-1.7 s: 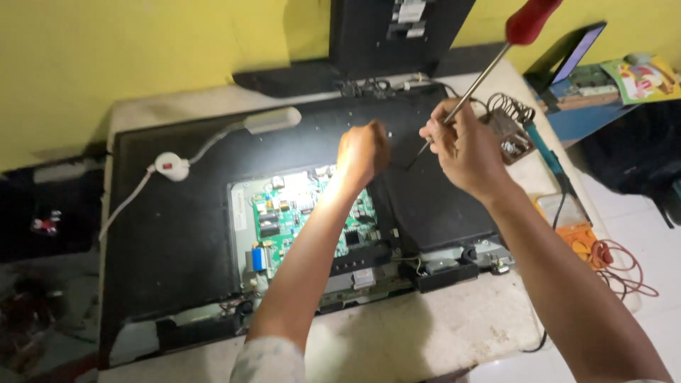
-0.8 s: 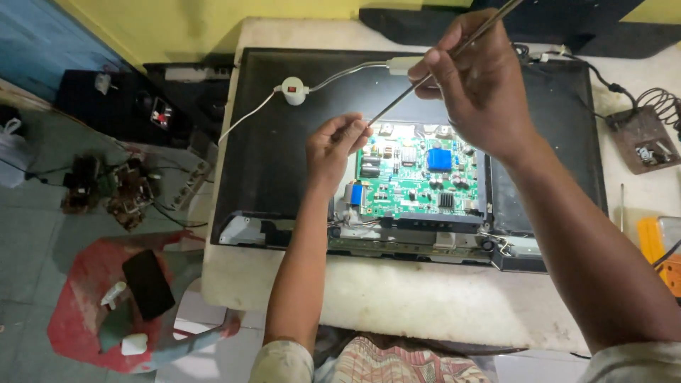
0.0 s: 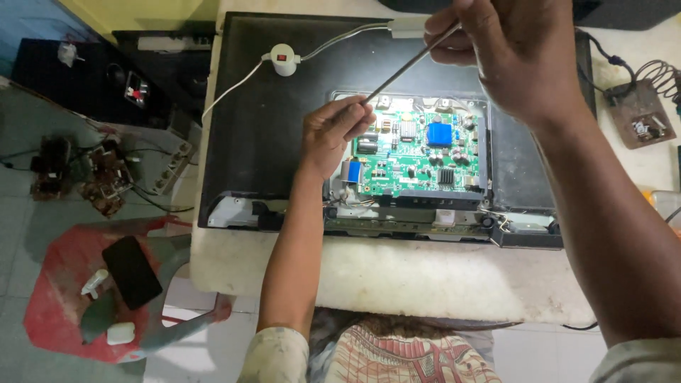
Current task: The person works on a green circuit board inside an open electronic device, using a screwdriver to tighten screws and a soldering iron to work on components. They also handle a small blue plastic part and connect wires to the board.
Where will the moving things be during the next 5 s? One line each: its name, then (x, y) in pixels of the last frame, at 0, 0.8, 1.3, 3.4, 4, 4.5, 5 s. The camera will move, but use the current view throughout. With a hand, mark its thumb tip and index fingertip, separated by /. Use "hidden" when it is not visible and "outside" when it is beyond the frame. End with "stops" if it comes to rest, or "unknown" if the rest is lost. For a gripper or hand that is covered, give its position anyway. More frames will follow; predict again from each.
long screwdriver with red handle: (452, 30) (388, 37) (385, 29) (372, 33) (368, 42) outside outside
left hand: (359, 112)/(363, 97) (351, 109)/(362, 89) (352, 108)/(362, 89) (362, 98)/(365, 83) (368, 97)/(369, 86) (397, 101)/(401, 88) (490, 91)/(494, 92)
right hand: outside/(436, 19) (367, 47)/(377, 43) (364, 51)/(370, 46) (359, 32)/(361, 18) (358, 47)/(359, 45) outside outside

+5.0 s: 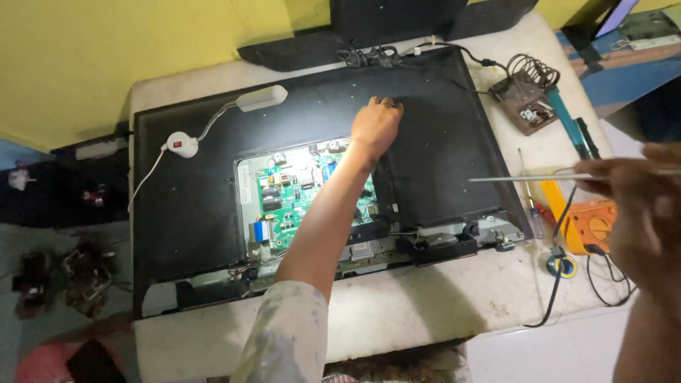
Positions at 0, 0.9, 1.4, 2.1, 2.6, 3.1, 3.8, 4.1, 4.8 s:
long screwdriver with red handle: (606, 176) (600, 167) (503, 147) (461, 164) (460, 163) (491, 152) (556, 148) (556, 148) (476, 144)
left hand: (388, 117)/(394, 116) (355, 104)/(353, 109) (291, 147)/(299, 149) (298, 212)/(305, 201) (308, 220)/(315, 213) (330, 222)/(336, 213) (350, 222)/(358, 211) (353, 226)/(358, 212) (359, 226)/(357, 212)
right hand: (629, 164)/(619, 143) (597, 161)/(618, 147) (514, 131)/(538, 119) (466, 148)/(483, 141) (466, 148)/(479, 142) (485, 147)/(503, 133) (557, 137)/(571, 128) (555, 140)/(569, 128) (436, 163)/(445, 172)

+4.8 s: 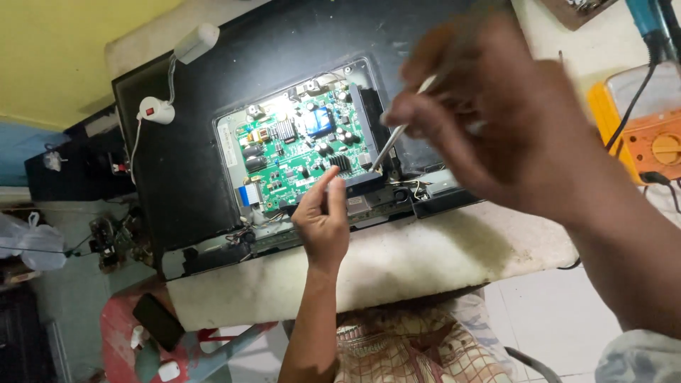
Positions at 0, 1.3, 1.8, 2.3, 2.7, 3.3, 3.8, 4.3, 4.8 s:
long screwdriver with red handle: (442, 72) (286, 94) (287, 88) (384, 61) (402, 112) (408, 101) (365, 105) (399, 134) (390, 133)
left hand: (339, 184)/(337, 168) (349, 184)/(354, 179) (352, 185)/(350, 180) (352, 181)/(350, 176) (356, 180)/(352, 178) (364, 176)/(345, 207) (334, 191)/(345, 162) (259, 230)/(269, 203) (258, 216)/(270, 189)
right hand: (387, 108)/(405, 117) (350, 152)/(330, 131) (332, 158)/(370, 146) (358, 133)/(348, 107) (374, 107)/(375, 101) (380, 97)/(394, 110) (346, 149)/(344, 131) (389, 111)/(419, 97) (364, 131)/(381, 129)

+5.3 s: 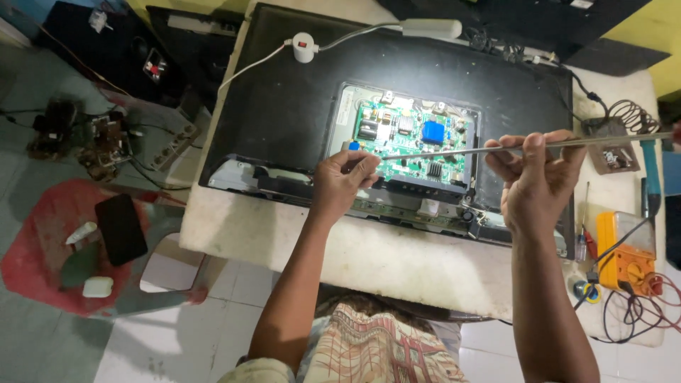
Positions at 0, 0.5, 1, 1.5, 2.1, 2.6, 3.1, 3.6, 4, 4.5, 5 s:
long screwdriver with red handle: (553, 145) (538, 135) (559, 125) (554, 120) (483, 107) (438, 98) (422, 90) (413, 81) (420, 75) (412, 50) (393, 81)
left hand: (377, 160)/(377, 158) (377, 163)/(379, 152) (380, 167)/(385, 153) (370, 166)/(375, 154) (355, 173)/(373, 154) (346, 174)/(371, 152) (350, 169)/(375, 148) (384, 151)/(386, 133) (380, 152)/(386, 133) (378, 146)/(376, 144) (332, 157)/(321, 164)
right hand: (536, 135)/(544, 136) (546, 122)/(551, 125) (561, 111)/(571, 116) (559, 106)/(569, 112) (428, 130)/(446, 118) (392, 137)/(400, 127) (388, 132)/(393, 121) (392, 114)/(387, 102) (392, 120)/(386, 107) (396, 118)/(406, 112) (398, 122)/(388, 115)

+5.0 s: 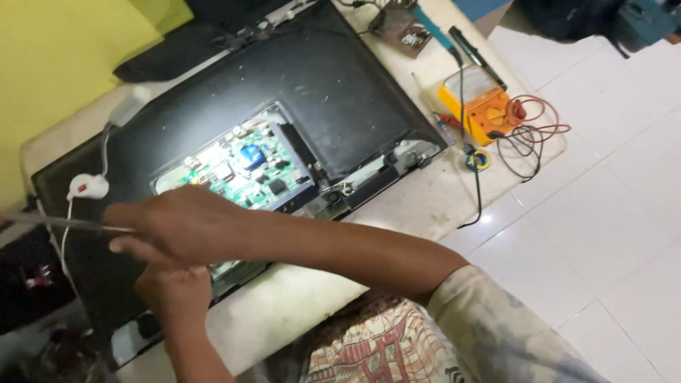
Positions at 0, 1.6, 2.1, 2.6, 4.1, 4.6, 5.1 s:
long screwdriver with red handle: (75, 223) (347, 65) hidden hidden hidden hidden hidden
left hand: (186, 255)/(183, 267) (197, 260)/(183, 248) (187, 254)/(179, 236) (198, 253)/(192, 234) stops
right hand: (116, 248)/(121, 236) (393, 94)/(394, 99) unknown

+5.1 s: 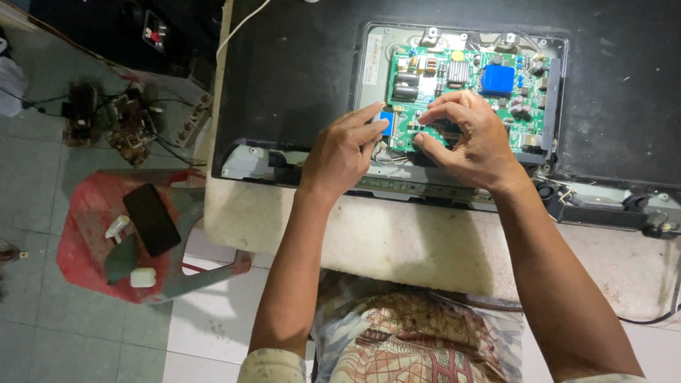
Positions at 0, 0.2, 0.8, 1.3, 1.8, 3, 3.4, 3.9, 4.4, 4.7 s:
left hand: (379, 135)/(391, 121) (379, 136)/(392, 121) (380, 137)/(392, 124) (380, 137)/(392, 124) (385, 137)/(391, 123) (382, 136)/(387, 106) (381, 137)/(386, 108) (375, 135)/(382, 115) (380, 150)/(385, 137) (376, 147)/(390, 139)
right hand: (421, 138)/(423, 121) (422, 137)/(422, 122) (422, 136)/(422, 121) (421, 135)/(421, 120) (421, 136)/(419, 121) (416, 141)/(395, 129) (418, 145)/(399, 130) (468, 101)/(463, 90) stops

